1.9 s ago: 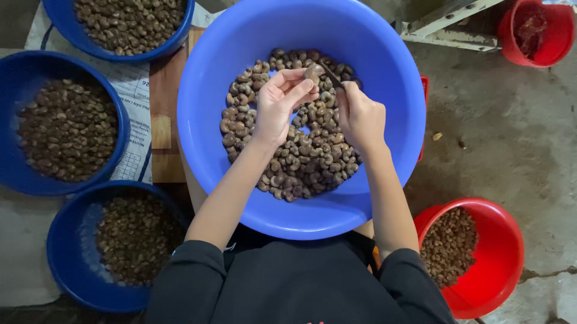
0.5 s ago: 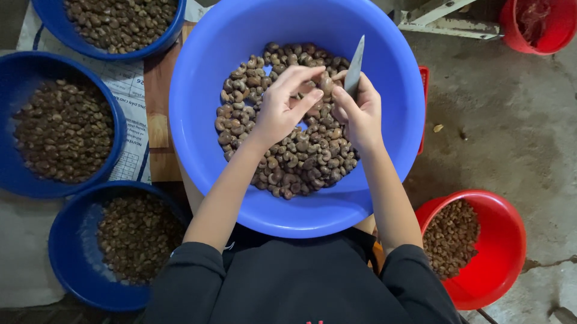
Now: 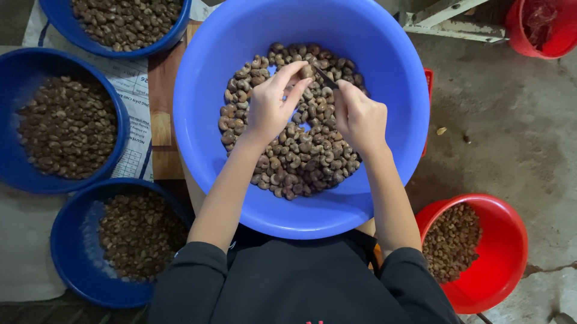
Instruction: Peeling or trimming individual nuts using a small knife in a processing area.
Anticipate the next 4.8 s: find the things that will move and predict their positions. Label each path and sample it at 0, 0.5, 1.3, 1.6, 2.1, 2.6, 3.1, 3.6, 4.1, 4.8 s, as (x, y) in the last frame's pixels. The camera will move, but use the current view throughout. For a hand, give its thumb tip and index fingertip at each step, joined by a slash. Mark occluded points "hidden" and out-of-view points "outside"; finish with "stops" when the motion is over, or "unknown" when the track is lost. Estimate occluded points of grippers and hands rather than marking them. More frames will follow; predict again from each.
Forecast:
small knife: (328, 81) (326, 81) (344, 79) (349, 76) (335, 80) (337, 81) (334, 79) (363, 81) (340, 83) (341, 75)
brown cashew nut: (307, 71) (305, 72) (323, 94) (325, 87) (314, 81) (315, 79) (315, 78) (340, 98) (321, 79) (323, 85)
left hand: (307, 80)/(306, 63) (306, 80)/(305, 65) (325, 101)/(326, 86) (325, 95)/(332, 84) (316, 92)/(307, 85) (315, 90)/(311, 85) (313, 89)/(318, 90) (329, 104)/(332, 99) (317, 89)/(320, 94) (322, 98)/(315, 96)
right hand: (336, 92)/(335, 81) (335, 93)/(334, 85) (333, 99)/(335, 87) (337, 95)/(339, 88) (341, 89)/(340, 82) (343, 92)/(341, 84) (338, 92)/(338, 89) (344, 101)/(344, 86) (346, 98)/(345, 87) (347, 88)/(341, 83)

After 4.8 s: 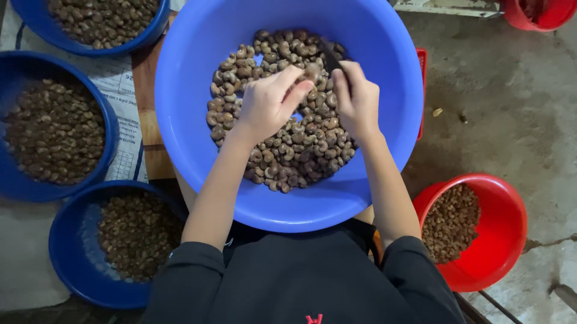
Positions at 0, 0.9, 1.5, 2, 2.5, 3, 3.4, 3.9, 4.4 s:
small knife: (331, 59) (454, 53) (330, 65) (331, 68) (331, 66) (341, 68) (349, 75) (332, 71) (320, 77)
brown cashew nut: hidden hidden (305, 66) (309, 69) (305, 64) (325, 86) (327, 82) (305, 66) (302, 67)
left hand: (310, 85)/(304, 83) (297, 124)/(303, 131) (306, 76)/(307, 59) (309, 81)/(311, 64) (302, 70)/(305, 59) (324, 92)/(327, 77) (322, 89)/(328, 76) (304, 76)/(305, 57) (303, 75)/(302, 58)
right hand: (337, 72)/(331, 68) (441, 59)/(442, 61) (338, 79)/(340, 77) (342, 80)/(343, 81) (340, 80)/(342, 77) (332, 85)/(330, 73) (324, 89)/(332, 73) (338, 83)/(336, 74) (329, 92)/(330, 85)

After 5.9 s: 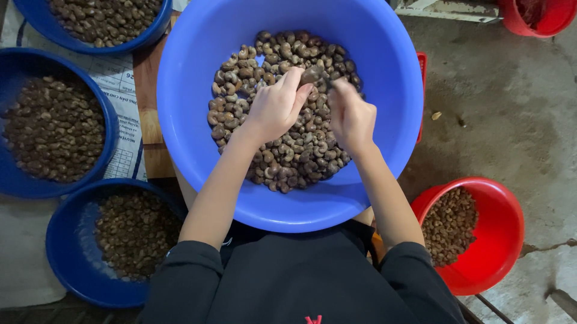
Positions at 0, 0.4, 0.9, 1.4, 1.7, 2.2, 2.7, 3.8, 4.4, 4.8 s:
small knife: (328, 80) (332, 76) (337, 70) (415, 82) (474, 104) (461, 64) (369, 47) (337, 60) (319, 66) (313, 72)
brown cashew nut: (309, 76) (306, 74) (323, 92) hidden hidden hidden hidden hidden hidden hidden
brown cashew nut: hidden hidden hidden hidden hidden hidden hidden (313, 78) (292, 65) (290, 67)
left hand: (309, 87)/(306, 80) (305, 82)/(303, 73) (320, 100)/(317, 93) (339, 123)/(323, 133) (338, 170)/(356, 158) (279, 97)/(281, 72) (301, 133)/(319, 113) (318, 89)/(316, 70) (295, 74)/(293, 64) (294, 76)/(291, 65)
right hand: (331, 92)/(329, 82) (338, 89)/(335, 82) (341, 88)/(335, 82) (397, 90)/(396, 92) (469, 102)/(462, 109) (452, 71)/(445, 72) (362, 50)/(362, 53) (320, 79)/(332, 79) (332, 81)/(330, 70) (327, 83)/(324, 78)

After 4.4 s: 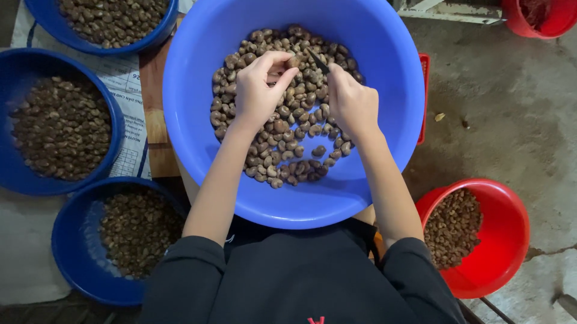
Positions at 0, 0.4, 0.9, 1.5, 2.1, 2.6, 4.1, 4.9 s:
small knife: (320, 64) (314, 70) (311, 75) (310, 74) (313, 69) (313, 72) (324, 70) (323, 73)
brown cashew nut: (293, 62) (291, 65) (293, 66) (293, 64) (291, 64) (295, 65) (303, 61) (305, 62)
left hand: (296, 71)/(293, 61) (295, 74)/(292, 63) (296, 73)/(292, 64) (296, 72)/(291, 63) (295, 71)/(288, 63) (298, 74)/(294, 66) (302, 68)/(306, 65) (306, 73)/(307, 72)
right hand: (333, 78)/(330, 68) (328, 81)/(324, 76) (327, 86)/(324, 80) (325, 85)/(324, 82) (325, 86)/(323, 76) (326, 85)/(325, 78) (333, 84)/(331, 69) (335, 82)/(332, 77)

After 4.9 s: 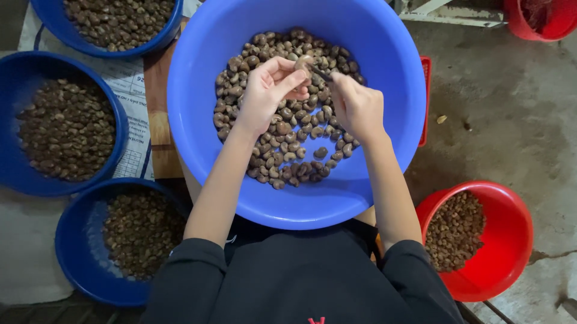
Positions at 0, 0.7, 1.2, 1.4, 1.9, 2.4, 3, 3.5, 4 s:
small knife: (323, 76) (340, 64) (340, 70) (325, 71) (324, 70) (319, 72) (435, 73) (470, 68) (321, 78)
brown cashew nut: (304, 65) (315, 79) (320, 79) (302, 65) (298, 65) (294, 62) hidden hidden hidden
left hand: (305, 75)/(306, 74) (316, 85)/(313, 72) (318, 83)/(322, 70) (302, 72)/(299, 59) (300, 71)/(295, 56) (297, 69)/(292, 54) (314, 103)/(311, 99) (292, 123)/(287, 129) (302, 74)/(305, 63)
right hand: (335, 84)/(331, 79) (340, 77)/(336, 72) (328, 84)/(329, 73) (332, 85)/(329, 76) (331, 84)/(329, 75) (326, 86)/(325, 80) (400, 74)/(408, 78) (461, 62)/(461, 68) (331, 90)/(328, 78)

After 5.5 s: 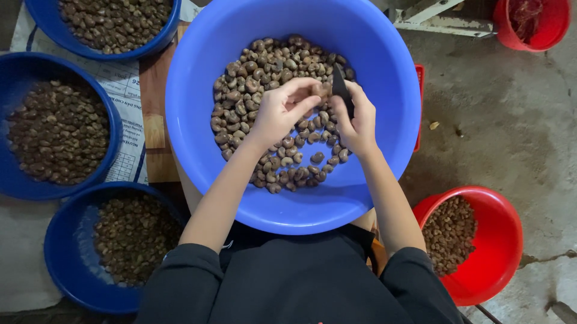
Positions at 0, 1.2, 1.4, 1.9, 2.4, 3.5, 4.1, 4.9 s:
small knife: (340, 89) (350, 82) (345, 86) (331, 92) (330, 101) (480, 110) (339, 69) (326, 77)
brown cashew nut: (322, 91) (328, 103) (326, 95) (314, 92) (316, 94) hidden hidden hidden
brown cashew nut: hidden hidden hidden hidden hidden hidden (316, 89) (309, 71)
left hand: (322, 99)/(323, 84) (330, 113)/(331, 93) (327, 104)/(329, 90) (315, 99)/(308, 88) (319, 100)/(322, 101) (272, 144)/(277, 142) (322, 94)/(326, 89) (311, 77)/(308, 65)
right hand: (337, 96)/(335, 83) (335, 98)/(333, 93) (330, 102)/(331, 98) (335, 102)/(333, 94) (337, 111)/(336, 103) (469, 101)/(463, 112) (324, 80)/(333, 70) (333, 90)/(332, 80)

